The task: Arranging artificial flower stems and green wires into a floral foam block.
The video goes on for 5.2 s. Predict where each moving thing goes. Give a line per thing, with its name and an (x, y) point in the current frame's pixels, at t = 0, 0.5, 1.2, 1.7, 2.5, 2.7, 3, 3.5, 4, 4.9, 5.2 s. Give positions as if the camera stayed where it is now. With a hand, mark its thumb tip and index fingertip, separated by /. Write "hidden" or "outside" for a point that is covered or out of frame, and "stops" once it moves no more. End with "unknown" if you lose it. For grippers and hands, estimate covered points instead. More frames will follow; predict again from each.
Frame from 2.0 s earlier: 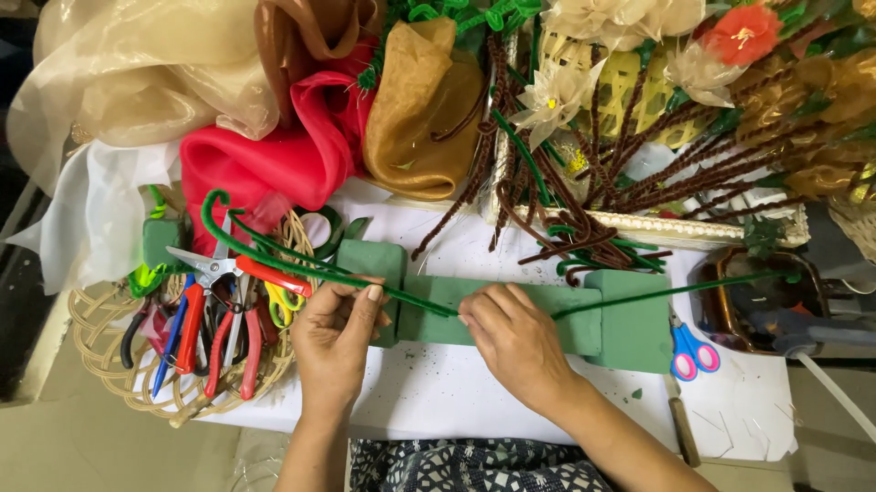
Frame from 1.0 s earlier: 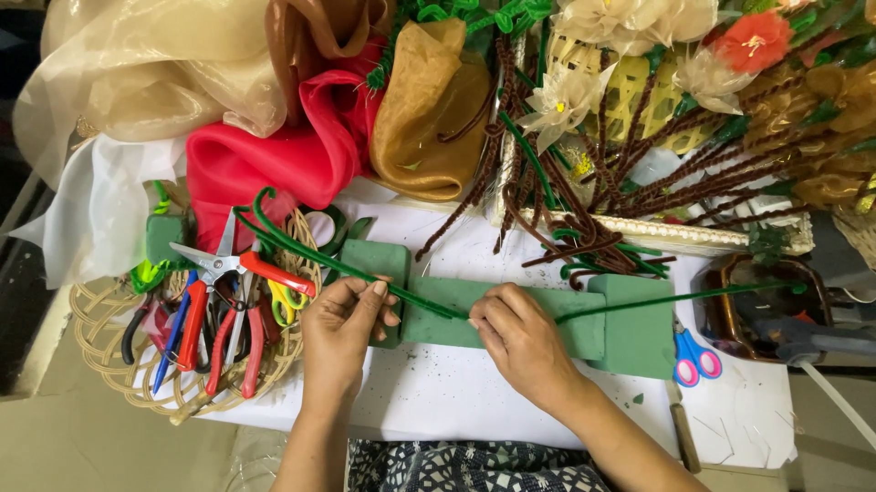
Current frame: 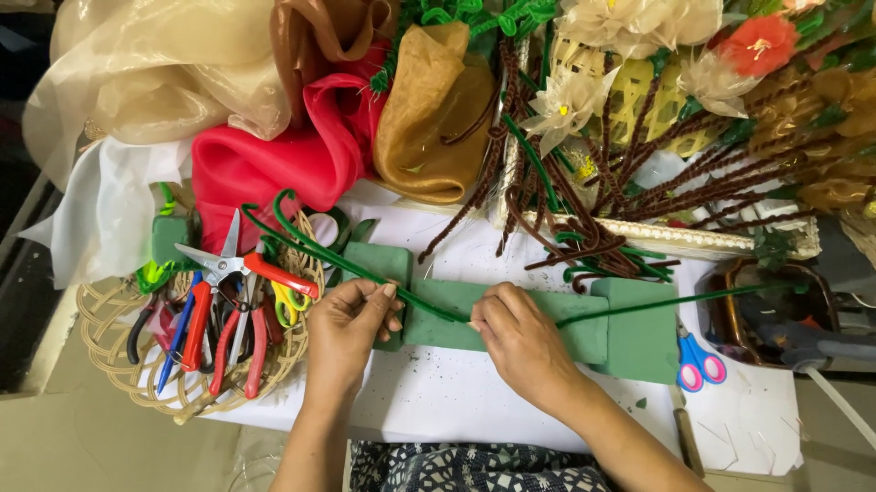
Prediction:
green pipe cleaner with hooked tip: (353, 268) (357, 271) (360, 272) (351, 275) (354, 286) (364, 281) (357, 282) (353, 290) (355, 281) (374, 275) (376, 275)
green pipe cleaner with hooked tip: (339, 267) (340, 268) (341, 265) (340, 268) (335, 282) (333, 286) (326, 289) (331, 291) (333, 280) (333, 291) (334, 292)
left hand: (389, 288)/(395, 291) (397, 291)/(395, 303) (396, 293)/(400, 303) (381, 299)/(376, 297) (377, 308)/(383, 296) (377, 310)/(379, 295) (376, 314)/(375, 294) (401, 328)/(398, 314) (427, 330)/(423, 306) (432, 319)/(437, 307) (432, 319)/(436, 307)

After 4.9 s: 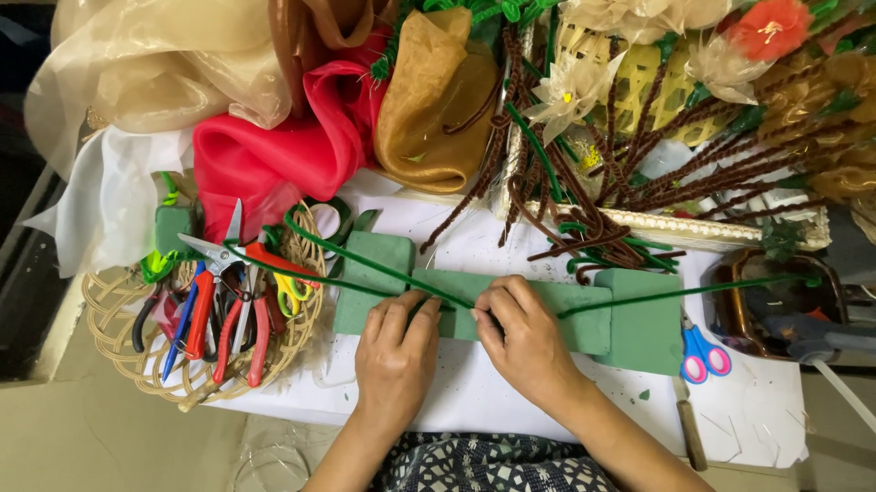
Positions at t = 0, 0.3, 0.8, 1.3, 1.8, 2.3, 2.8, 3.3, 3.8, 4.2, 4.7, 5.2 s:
green pipe cleaner with hooked tip: (372, 265) (374, 266) (371, 265) (366, 256) (352, 277) stops
left hand: (430, 310)/(435, 298) (430, 310)/(435, 298) (435, 315)/(433, 302) (455, 340)/(454, 319) (446, 463)/(481, 449) unknown
right hand: (481, 310)/(480, 312) (480, 310)/(480, 312) (475, 313)/(475, 303) (482, 311)/(480, 310) (475, 315)/(476, 307) (471, 313)/(473, 305) (471, 316)/(475, 306) (502, 306)/(502, 301) (524, 292)/(524, 288) (537, 292)/(536, 289) (591, 260)/(587, 253) (570, 175)/(572, 149)

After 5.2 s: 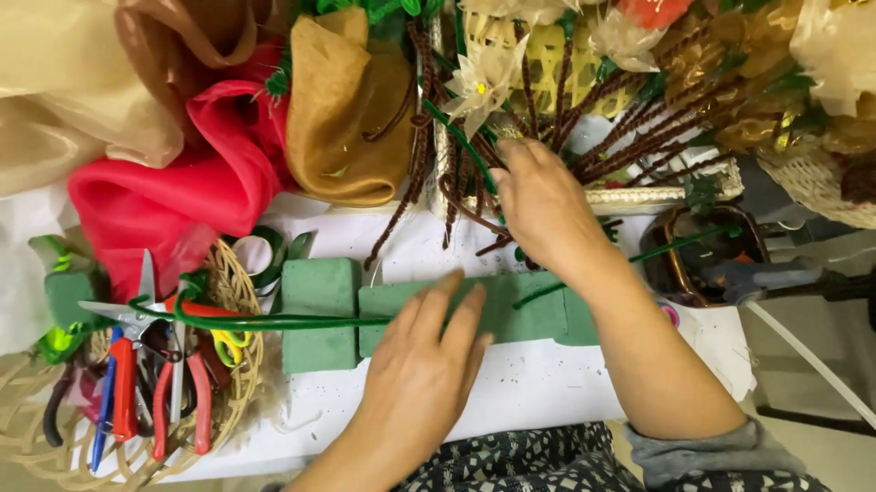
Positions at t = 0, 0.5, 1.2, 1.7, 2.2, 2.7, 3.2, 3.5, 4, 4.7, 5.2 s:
curved green pipe cleaner with hooked tip: hidden hidden hidden hidden hidden (448, 69) (452, 57) (463, 42) (429, 82) (471, 78) (422, 119)
cream fabric flower on brown stem: (483, 85) (483, 85) (499, 53) (504, 53) (499, 62) (510, 55) (530, 45) (558, 16) (534, 29) (534, 29) (493, 9)
left hand: (485, 335)/(479, 290) (490, 256)/(472, 189) (488, 239)/(472, 165) (503, 233)/(465, 162) (493, 233)/(457, 169) (499, 244)/(468, 179) (496, 242)/(472, 187) (497, 241)/(471, 185) (499, 257)/(482, 202) (494, 244)/(472, 193) (508, 242)/(495, 197)
right hand: (504, 170)/(502, 142) (463, 131)/(480, 123) (490, 126)/(478, 100) (481, 121)/(454, 109) (464, 106)/(461, 97) (470, 107)/(459, 85) (453, 97)/(458, 85) (472, 70)/(467, 64) (482, 117)/(478, 107) (483, 144)/(481, 137) (480, 145)/(477, 128)

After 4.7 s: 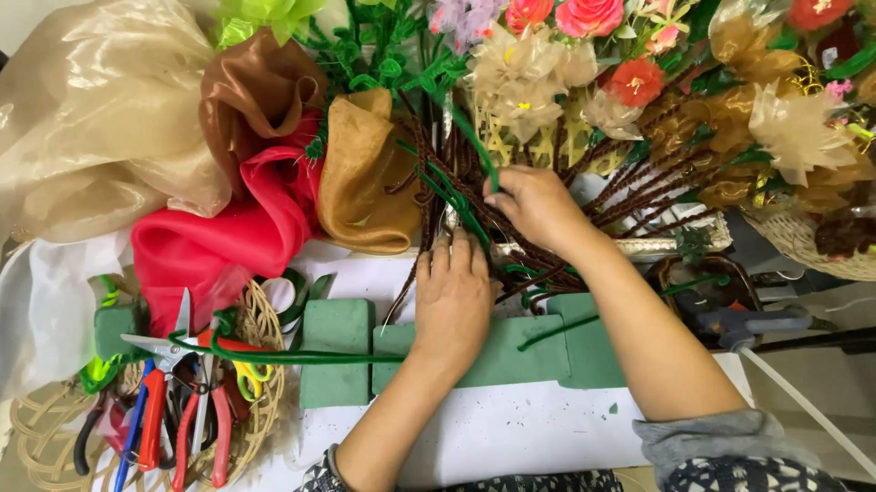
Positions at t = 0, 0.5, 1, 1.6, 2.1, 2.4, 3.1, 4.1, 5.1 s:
curved green pipe cleaner with hooked tip: (476, 144) (432, 176) (464, 196) (445, 136) (430, 191) (415, 175) (408, 199) (419, 167) (456, 194)
cream fabric flower on brown stem: (526, 104) (495, 89) (492, 95) (452, 110) (445, 117) (451, 115) (442, 120) stops
left hand: (497, 289)/(477, 242) (511, 287)/(498, 245) (509, 294)/(488, 251) (494, 273)/(464, 219) (458, 270)/(463, 257) (464, 266)/(469, 253) (449, 275)/(457, 255) (451, 271)/(461, 254) (476, 266)/(475, 234)
right hand: (487, 198)/(485, 192) (484, 199)/(482, 184) (490, 202)/(488, 185) (492, 176)/(493, 160) (487, 201)/(470, 187) (492, 192)/(483, 171) (490, 210)/(477, 193) (482, 221)/(483, 207) (554, 204)/(542, 190)

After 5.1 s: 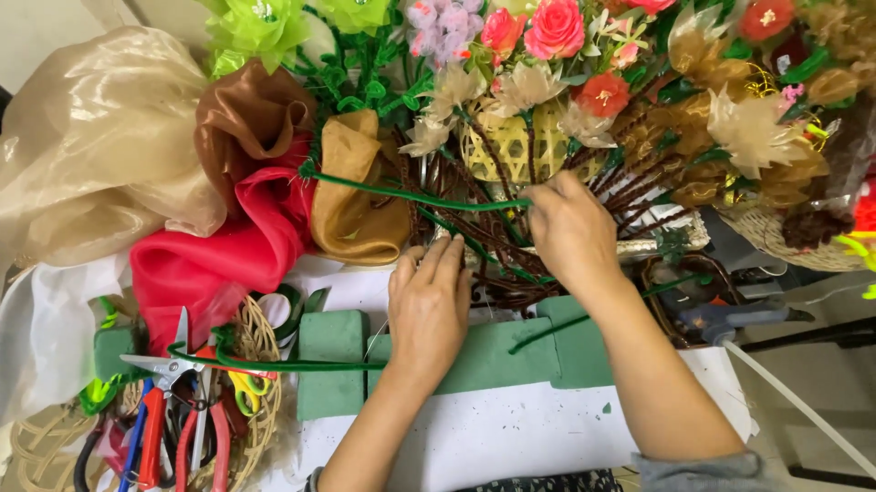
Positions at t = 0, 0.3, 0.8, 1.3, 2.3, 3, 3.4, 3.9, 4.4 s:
green pipe cleaner with small curled tip: (582, 318) (582, 318) (582, 318) (582, 318) (582, 318) (582, 318) (616, 307) stops
curved green pipe cleaner with hooked tip: (445, 204) (470, 238) (436, 273) (454, 321) (521, 374) (508, 424) (503, 435) (477, 417) (477, 398)
left hand: (466, 271)/(463, 240) (467, 264)/(434, 214) (455, 272)/(467, 265) (451, 329)/(458, 319) (517, 377)/(526, 371) (491, 415)/(507, 414) (488, 432)/(507, 429) (476, 415)/(483, 407) (499, 413)/(487, 403)
right hand: (538, 209)/(525, 197) (554, 231)/(538, 216) (586, 275)/(593, 236) (586, 341)/(576, 329) (571, 371)/(560, 346) (571, 344)/(562, 324) (584, 334)/(577, 314) (553, 343)/(542, 327) (541, 345)/(529, 336)

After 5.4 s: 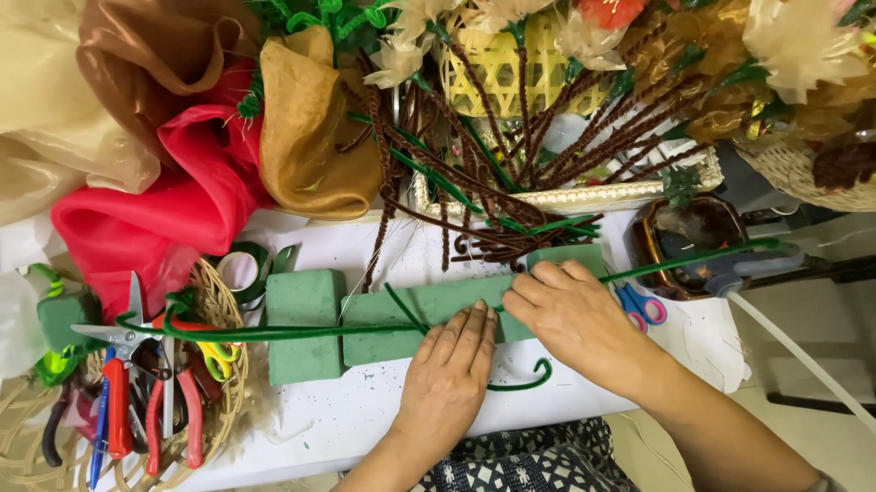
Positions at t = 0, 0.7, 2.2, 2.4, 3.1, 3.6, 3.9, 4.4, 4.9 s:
green pipe cleaner with small curled tip: (643, 271) (649, 288) (615, 255) stops
curved green pipe cleaner with hooked tip: (452, 358) (451, 359) (463, 372) (469, 374) (485, 366) (517, 333) (527, 307) (607, 319) (672, 262)
left hand: (478, 347)/(493, 315) (477, 347)/(493, 313) (433, 395)/(469, 364) (445, 380)/(462, 359) (503, 368)/(506, 363) (470, 349)/(487, 325) (481, 330)/(486, 325) (529, 338)/(532, 327) (519, 340)/(509, 322)
right hand: (536, 309)/(524, 311) (525, 317)/(518, 317) (555, 364)/(542, 350) (538, 397)/(522, 375) (555, 365)/(537, 348) (589, 298)/(558, 294) (580, 295)/(597, 274) (544, 339)/(534, 314) (607, 270)/(592, 267)

